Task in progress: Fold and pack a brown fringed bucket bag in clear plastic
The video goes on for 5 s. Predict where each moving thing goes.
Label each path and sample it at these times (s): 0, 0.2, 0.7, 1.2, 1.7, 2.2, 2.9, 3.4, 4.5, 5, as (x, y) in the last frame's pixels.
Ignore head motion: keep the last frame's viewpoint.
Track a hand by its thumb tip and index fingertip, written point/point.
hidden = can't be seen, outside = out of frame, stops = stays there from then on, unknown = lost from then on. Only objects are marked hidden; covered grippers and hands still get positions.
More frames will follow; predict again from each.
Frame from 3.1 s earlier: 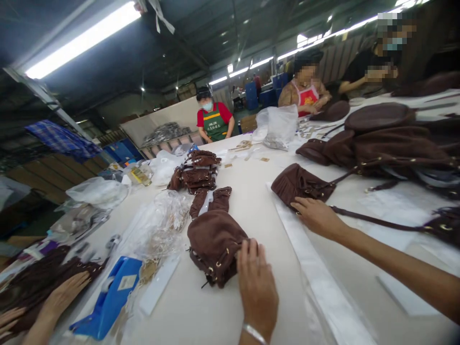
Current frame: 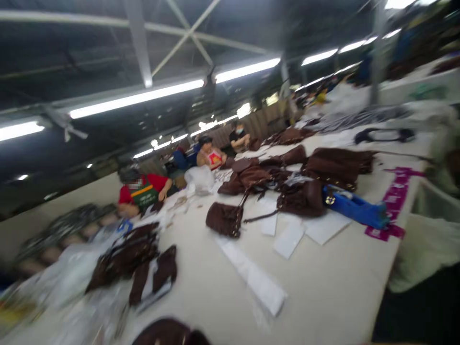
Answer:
right hand: (255, 323)/(256, 333) outside outside/(188, 328) (184, 320)/(173, 318) outside outside outside outside outside outside

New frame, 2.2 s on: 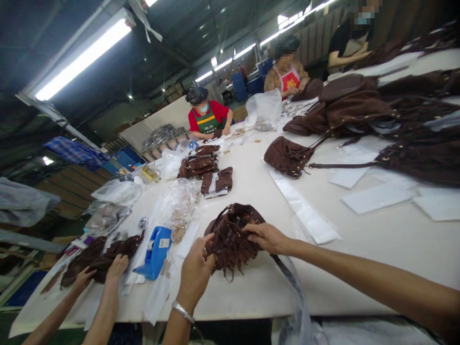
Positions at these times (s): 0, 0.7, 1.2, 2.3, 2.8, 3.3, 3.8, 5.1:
brown fringed bucket bag: (234, 238) (238, 243) (244, 282) (250, 283) (246, 289) (245, 293) (243, 286) (258, 294)
left hand: (213, 252)/(214, 236) (224, 241)/(228, 241) (219, 261)/(231, 240) (226, 248)/(223, 240) (231, 253)/(229, 247) (227, 255)/(230, 250) (226, 275)/(233, 276) (243, 283)/(249, 281)
right hand: (250, 238)/(242, 236) (260, 246)/(253, 252) (249, 249)/(240, 250) (231, 242)/(229, 241) (229, 248)/(225, 242) (236, 256)/(228, 246) (246, 250)/(242, 260) (258, 247)/(258, 248)

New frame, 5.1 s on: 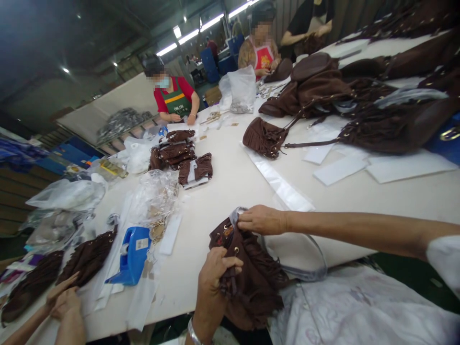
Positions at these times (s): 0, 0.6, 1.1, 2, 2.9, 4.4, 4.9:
brown fringed bucket bag: (250, 276) (248, 284) (249, 282) (254, 303) (258, 299) (260, 305) (262, 305)
left hand: (235, 269)/(241, 266) (236, 282)/(237, 276) (234, 293)/(236, 296) (248, 328)/(249, 301) (258, 336)/(278, 311) (245, 315)/(256, 302) (245, 332)/(250, 306)
right hand: (245, 230)/(245, 231) (257, 253)/(255, 252) (261, 247)/(261, 250) (272, 292)/(266, 294) (269, 301)/(266, 302) (266, 290)/(268, 297) (296, 333)/(294, 333)

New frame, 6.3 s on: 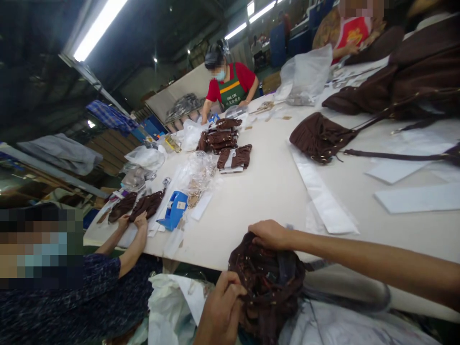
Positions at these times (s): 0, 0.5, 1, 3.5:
brown fringed bucket bag: (266, 287) (264, 285) (263, 277) (268, 274)
left hand: (235, 296)/(245, 296) (221, 268)/(226, 263) (230, 271)/(232, 266) (254, 250)/(256, 256)
right hand: (257, 240)/(248, 231) (249, 242)/(247, 244) (253, 235)/(252, 239) unknown

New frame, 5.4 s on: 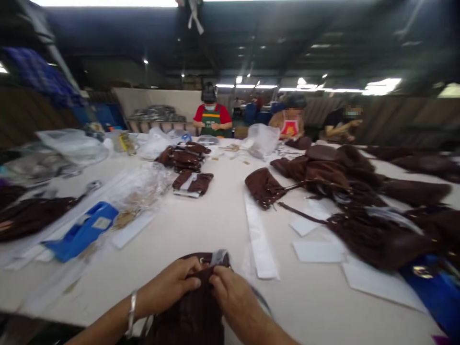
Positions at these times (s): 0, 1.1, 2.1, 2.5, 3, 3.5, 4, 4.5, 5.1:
brown fringed bucket bag: (193, 307) (184, 309) (188, 313) (177, 306) (177, 306) (179, 299) (178, 303) (178, 315) (174, 320)
left hand: (195, 288)/(197, 285) outside (195, 251)/(197, 245) (224, 209)/(228, 210) (192, 265)/(197, 263) (189, 268)/(190, 267) (184, 267)/(186, 257) (171, 286)/(176, 263) (154, 284)/(166, 280)
right hand: (208, 293)/(203, 286) (224, 298)/(227, 291) (224, 301)/(224, 292) (215, 315)/(215, 305) (211, 292)/(216, 286) unknown

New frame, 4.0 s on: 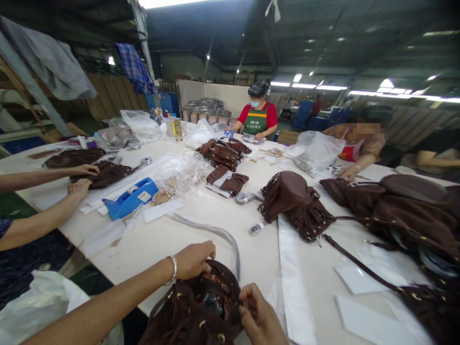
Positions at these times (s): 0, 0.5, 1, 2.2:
brown fringed bucket bag: (194, 311) (191, 321) (187, 328) outside
left hand: (206, 272)/(210, 262) (190, 285)/(199, 262) (177, 276)/(187, 276) (175, 339)/(164, 339)
right hand: (240, 312)/(242, 306) (228, 292)/(227, 280) (233, 289)/(228, 281) outside

